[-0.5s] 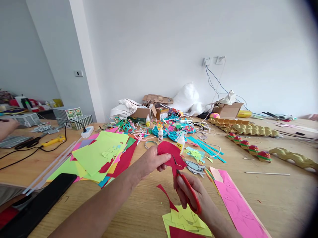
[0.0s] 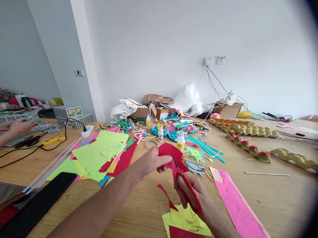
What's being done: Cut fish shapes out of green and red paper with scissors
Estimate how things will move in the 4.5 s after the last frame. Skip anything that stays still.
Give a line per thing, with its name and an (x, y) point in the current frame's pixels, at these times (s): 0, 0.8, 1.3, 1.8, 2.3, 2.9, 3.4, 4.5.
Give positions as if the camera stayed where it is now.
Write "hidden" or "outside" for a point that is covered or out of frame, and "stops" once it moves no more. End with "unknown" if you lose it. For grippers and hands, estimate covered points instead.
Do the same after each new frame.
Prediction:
red paper fish cutout: (172, 155) (173, 158) (172, 159) (172, 159) (172, 160) (171, 159) (172, 160) (171, 164)

